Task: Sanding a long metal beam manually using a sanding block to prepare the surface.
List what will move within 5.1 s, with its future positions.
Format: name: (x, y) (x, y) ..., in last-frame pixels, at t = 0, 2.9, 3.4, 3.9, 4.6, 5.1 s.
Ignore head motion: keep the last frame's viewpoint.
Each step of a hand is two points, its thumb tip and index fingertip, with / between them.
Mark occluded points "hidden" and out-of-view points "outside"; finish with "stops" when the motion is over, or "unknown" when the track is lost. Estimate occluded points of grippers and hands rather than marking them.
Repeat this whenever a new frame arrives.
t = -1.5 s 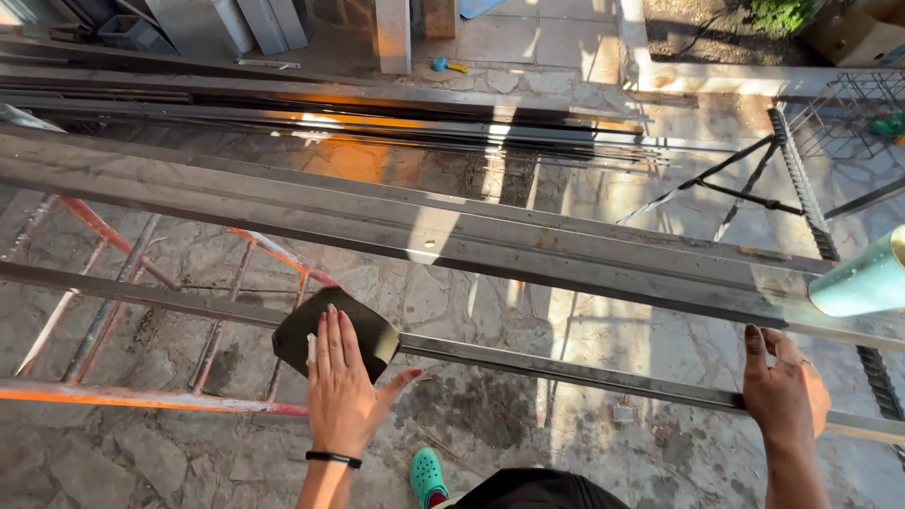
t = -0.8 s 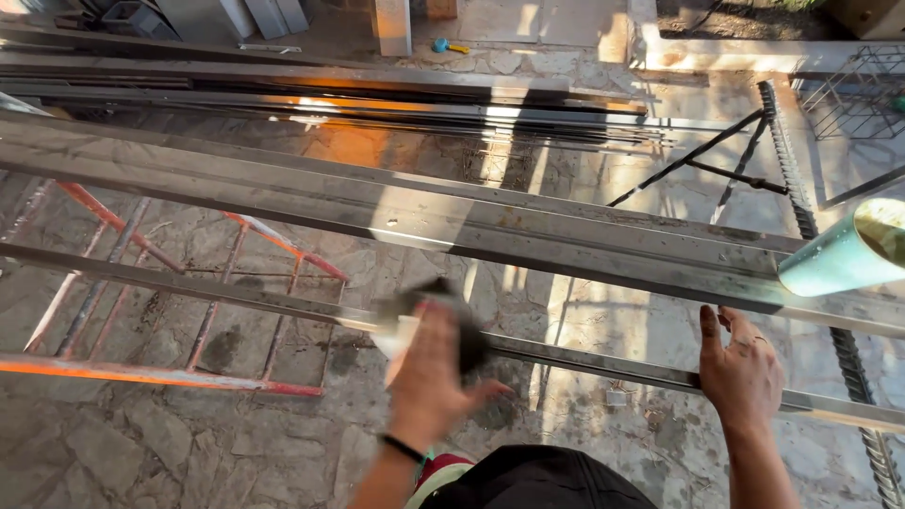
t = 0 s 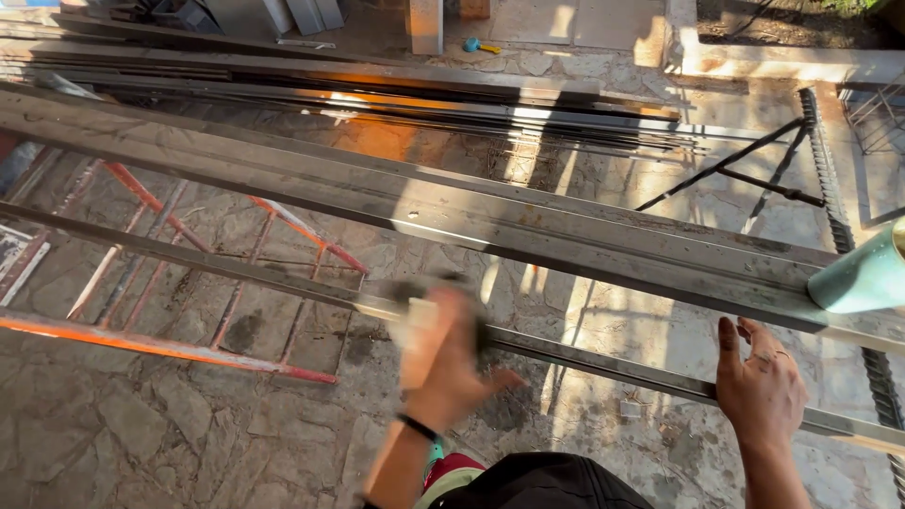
dark sandpaper sheet: (438, 317) hidden hidden (319, 268) (289, 275) (290, 276)
black rag: hidden outside (664, 361) (593, 373) (451, 309) (535, 388)
right hand: (727, 320)/(740, 324) outside (613, 339)/(658, 347) (578, 360)/(626, 337) (411, 318)/(409, 290) (571, 383)/(579, 351)

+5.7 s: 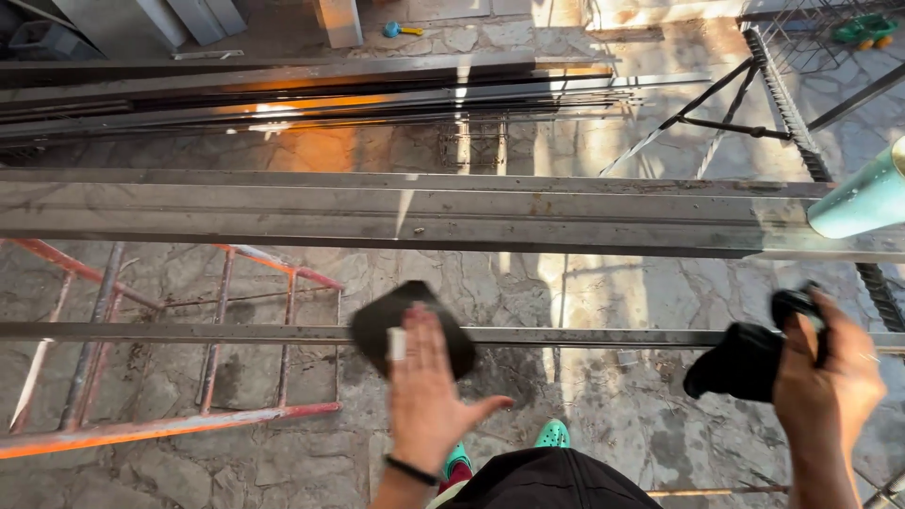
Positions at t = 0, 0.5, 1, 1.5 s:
dark sandpaper sheet: (412, 331) (493, 339) (423, 329) (364, 323)
black rag: (756, 351) (704, 307) (714, 312) (708, 303)
left hand: (525, 403)/(441, 311) (572, 402)/(487, 308) (522, 373)/(438, 305) (490, 359)/(413, 294)
right hand: (799, 320)/(814, 296) (705, 284)/(711, 260) (713, 290)/(720, 266) (710, 281)/(716, 258)

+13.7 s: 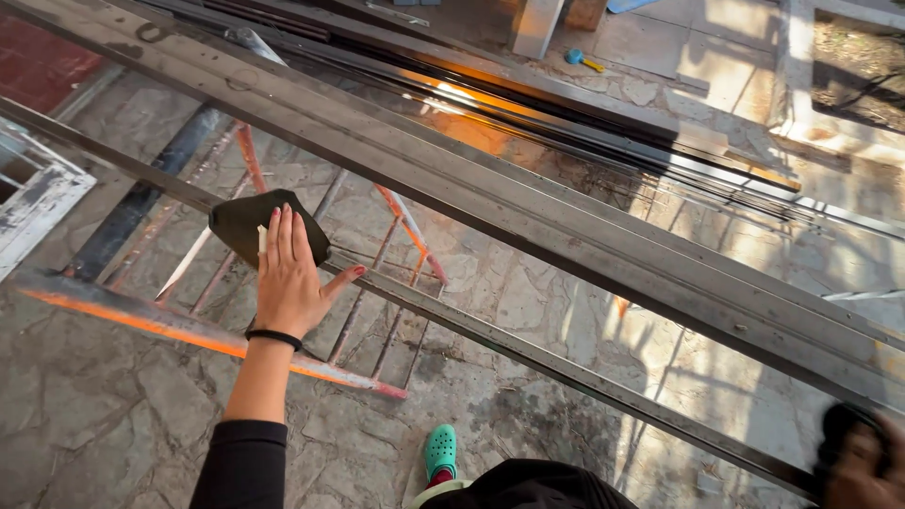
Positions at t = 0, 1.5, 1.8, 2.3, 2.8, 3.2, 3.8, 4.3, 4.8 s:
dark sandpaper sheet: (269, 229) (280, 242) (507, 338) (461, 324) (218, 206) (222, 207) (171, 190) (188, 205) (251, 214)
black rag: (850, 445) (806, 414) (801, 405) (774, 390) (753, 379) (398, 252) (547, 308) stops
left hand: (357, 272)/(295, 213) (381, 289)/(328, 227) (589, 434)/(563, 331) (532, 406)/(513, 301) (305, 257)/(263, 192) (309, 285)/(265, 197) (274, 266)/(213, 174) (292, 263)/(234, 186) (364, 292)/(300, 209)
right hand: (828, 412)/(837, 396) (803, 409)/(840, 392) (802, 405)/(841, 388) unknown

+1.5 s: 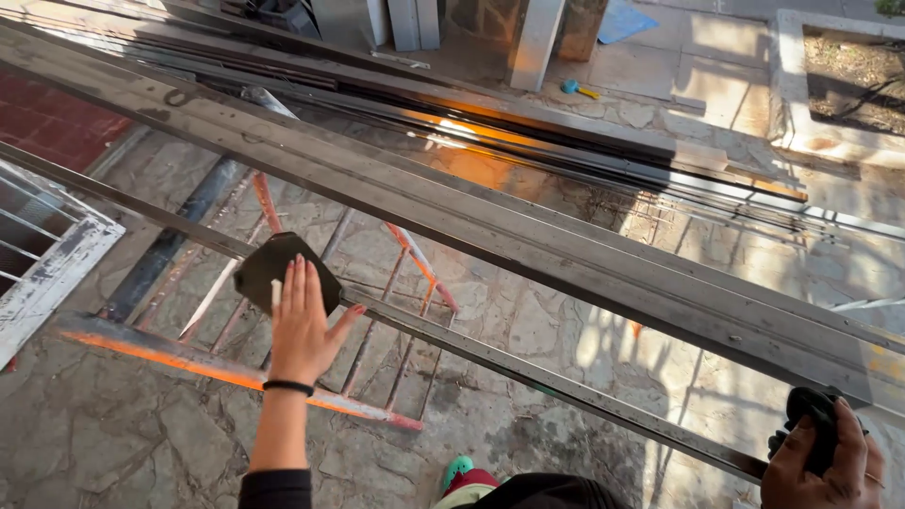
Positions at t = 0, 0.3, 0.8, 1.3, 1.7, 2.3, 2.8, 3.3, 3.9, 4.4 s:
dark sandpaper sheet: (286, 276) (500, 359) (456, 347) (231, 245) (235, 246) (189, 233) (203, 246) (260, 251) (365, 307) (175, 223)
black rag: (809, 427) (800, 417) (776, 404) (757, 394) (396, 281) (541, 329) (550, 330) (545, 332) (548, 331) (530, 324)
left hand: (380, 316)/(331, 261) (586, 453)/(551, 349) (524, 424)/(507, 324) (311, 289)/(272, 230) (315, 316)/(274, 235) (282, 299)/(226, 217) (298, 296)/(245, 227) (366, 320)/(305, 244) (412, 391)/(422, 298) (266, 282)/(213, 209)

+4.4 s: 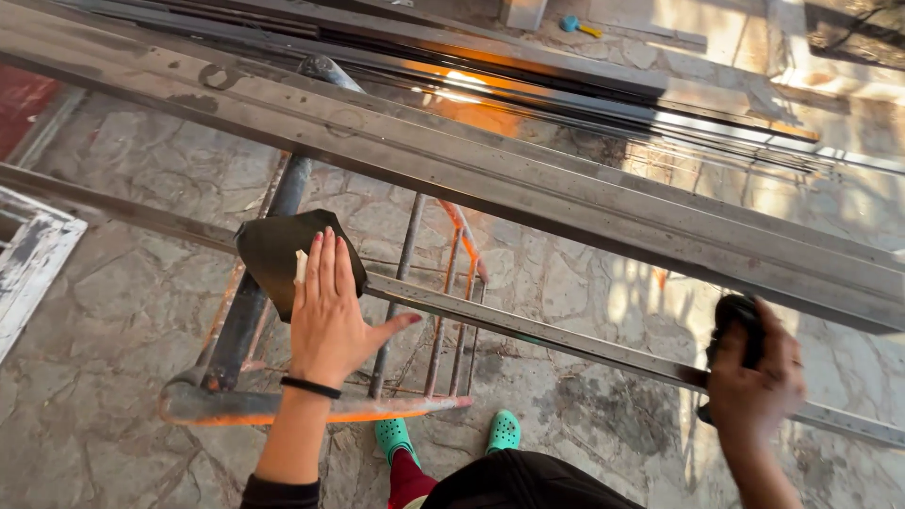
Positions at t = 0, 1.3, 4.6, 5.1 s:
dark sandpaper sheet: (298, 260) (323, 269) outside outside
black rag: (734, 339) (508, 271) hidden hidden
left hand: (417, 319)/(337, 236) (405, 343)/(385, 251) (77, 125)/(3, 120) (13, 114)/outside
right hand: (740, 327)/(762, 302) (510, 260)/(524, 232) unknown

